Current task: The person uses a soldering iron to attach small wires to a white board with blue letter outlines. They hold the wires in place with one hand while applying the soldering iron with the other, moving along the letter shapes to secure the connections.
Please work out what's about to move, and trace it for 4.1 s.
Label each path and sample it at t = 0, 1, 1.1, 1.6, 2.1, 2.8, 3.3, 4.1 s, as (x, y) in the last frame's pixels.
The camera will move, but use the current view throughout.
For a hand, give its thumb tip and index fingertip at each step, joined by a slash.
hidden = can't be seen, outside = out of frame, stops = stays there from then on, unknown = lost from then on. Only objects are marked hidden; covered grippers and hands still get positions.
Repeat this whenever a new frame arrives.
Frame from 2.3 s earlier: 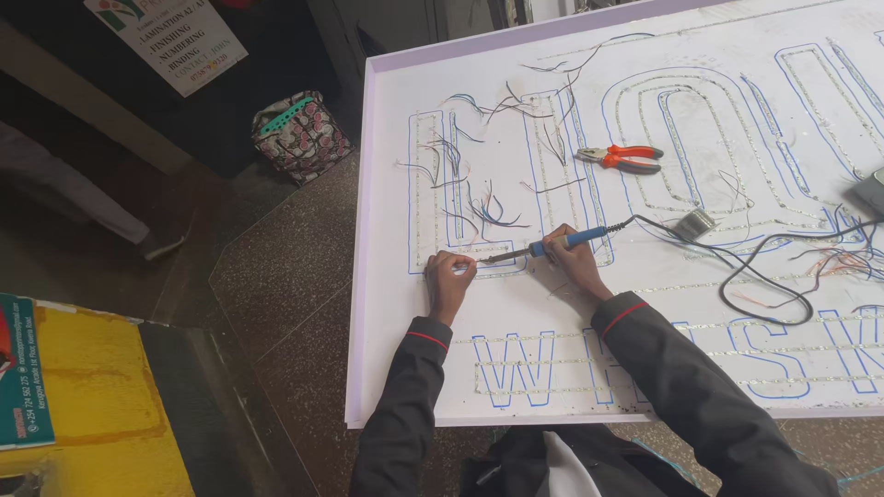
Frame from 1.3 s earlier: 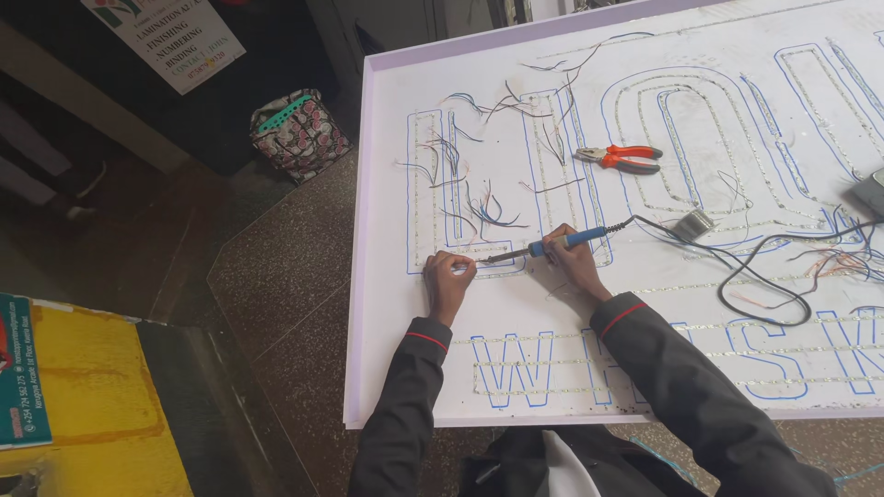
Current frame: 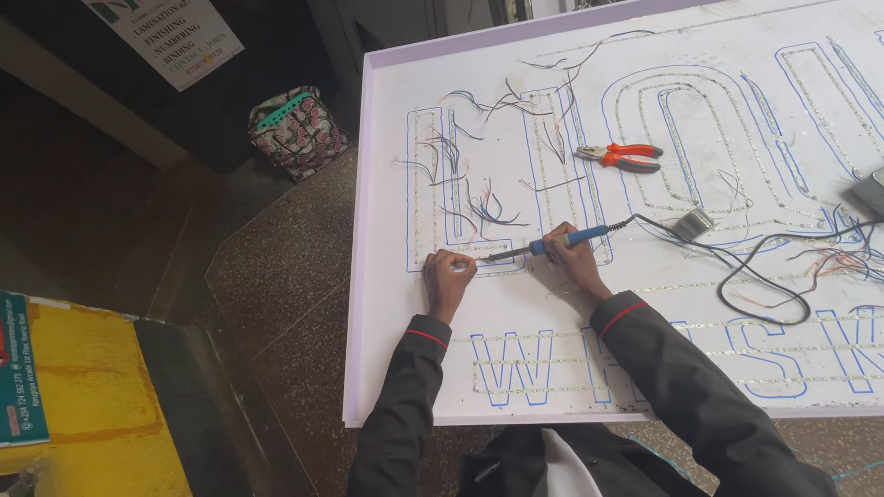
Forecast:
blue soldering iron: (555, 243) (556, 243) (556, 243) (557, 243) (559, 239) (570, 233) (574, 234) (566, 210)
left hand: (474, 265)/(470, 266) (474, 265)/(471, 265) (474, 264)/(471, 265) (475, 265)/(472, 264) (475, 263)/(471, 263) (475, 267)/(470, 262) (450, 227)/(449, 227) (430, 178)/(429, 175)
right hand: (544, 235)/(546, 242) (544, 235)/(545, 241) (544, 235)/(545, 241) (546, 235)/(547, 241) (552, 232)/(551, 238) (564, 226)/(561, 230) (572, 225)/(568, 226) (558, 200)/(555, 206)

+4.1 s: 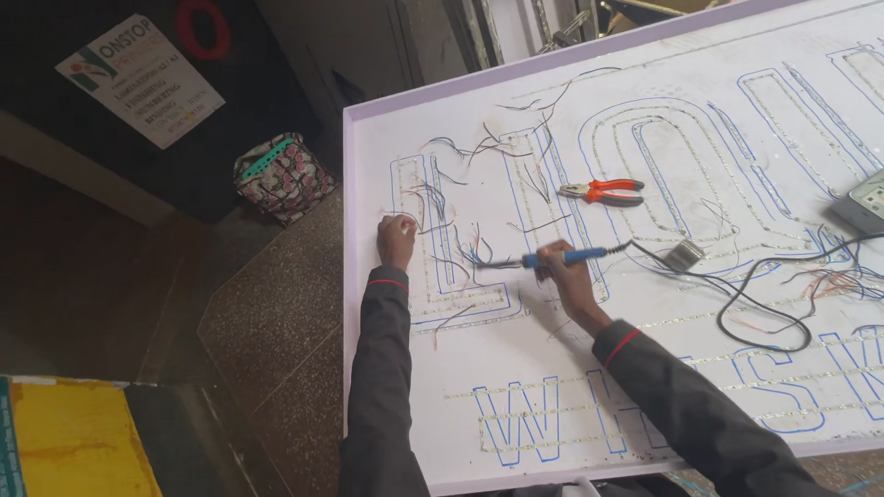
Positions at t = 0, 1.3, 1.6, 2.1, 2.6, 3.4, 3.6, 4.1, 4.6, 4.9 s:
blue soldering iron: (550, 258) (504, 201) stops
left hand: (414, 227)/(412, 225) (443, 204)/(441, 201) stops
right hand: (541, 249)/(538, 254) (494, 201)/(490, 197) stops

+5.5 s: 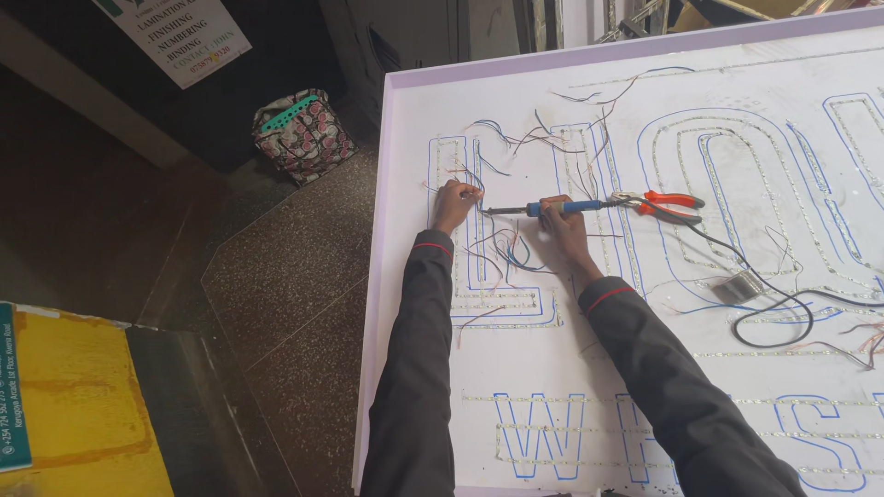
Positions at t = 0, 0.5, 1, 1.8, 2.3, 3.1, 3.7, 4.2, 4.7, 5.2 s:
blue soldering iron: (551, 208) (550, 211) (548, 214) (561, 209) (584, 272) (569, 280) stops
left hand: (481, 194)/(479, 193) (481, 193)/(478, 193) (479, 195)/(477, 194) (451, 191)/(452, 189) (475, 297)/(469, 293) (488, 307)/(480, 306) stops
right hand: (542, 200)/(539, 201) (542, 207)/(539, 206) (540, 209)/(537, 208) (558, 200)/(554, 200) (582, 261)/(577, 267) (564, 275)/(556, 278) stops

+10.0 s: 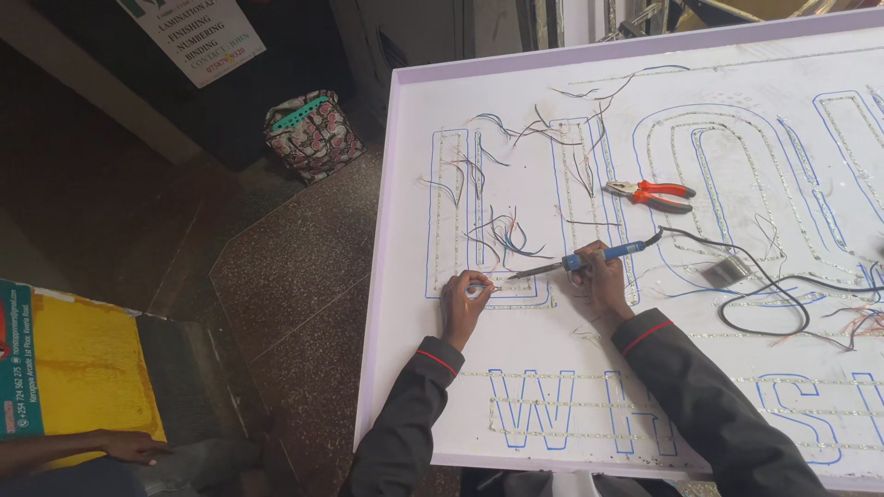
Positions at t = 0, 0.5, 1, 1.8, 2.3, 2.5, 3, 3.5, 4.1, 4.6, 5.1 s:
blue soldering iron: (584, 260) (586, 259) (596, 251) (529, 193) (524, 198) (524, 197) (524, 198) (524, 197) stops
short thin dark wire: (443, 185) (443, 185) (443, 185) (447, 192) (450, 193) (451, 192) (452, 190) (455, 189) (459, 191) (461, 193) (456, 188)
left hand: (494, 288)/(487, 283) (493, 289)/(487, 280) (458, 262)/(461, 250) (450, 195)/(452, 193) (451, 194)/(454, 191) (451, 193)/(453, 190) (453, 186)/(449, 189) (462, 188)/(454, 192) (466, 194)/(460, 193) (469, 196)/(462, 196) (460, 184)/(461, 193)
right hand: (585, 253)/(575, 255) (587, 252)/(577, 254) (600, 244)/(588, 243) (521, 187)/(520, 186) (513, 195)/(512, 194) (512, 197)/(511, 195) (512, 197)/(512, 195) (514, 194)/(513, 194) (517, 189)/(517, 193) stops

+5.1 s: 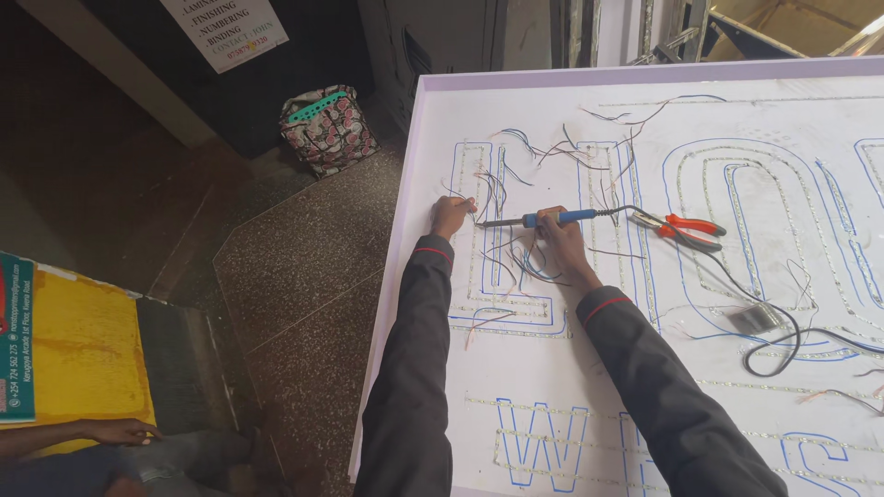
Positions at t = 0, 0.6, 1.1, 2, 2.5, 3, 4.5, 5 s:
blue soldering iron: (546, 218) (545, 217) (545, 218) (572, 224) (543, 222) (545, 222) (562, 220) (569, 222)
short thin dark wire: (471, 206) (470, 205) (467, 205) (469, 210) (474, 213) (478, 211) (456, 193) hidden
left hand: (476, 202)/(475, 210) (474, 200)/(475, 211) (469, 198)/(472, 208) (465, 214)/(464, 218) (480, 213)/(471, 216) (483, 205)/(470, 219) (458, 198)/(454, 198) (497, 203)/(483, 204)
right hand: (538, 212)/(537, 218) (539, 208)/(538, 218) (542, 207)/(540, 218) (569, 213)/(567, 221) (537, 212)/(537, 223) (541, 211)/(540, 220) (560, 209)/(561, 216) (568, 213)/(568, 220)

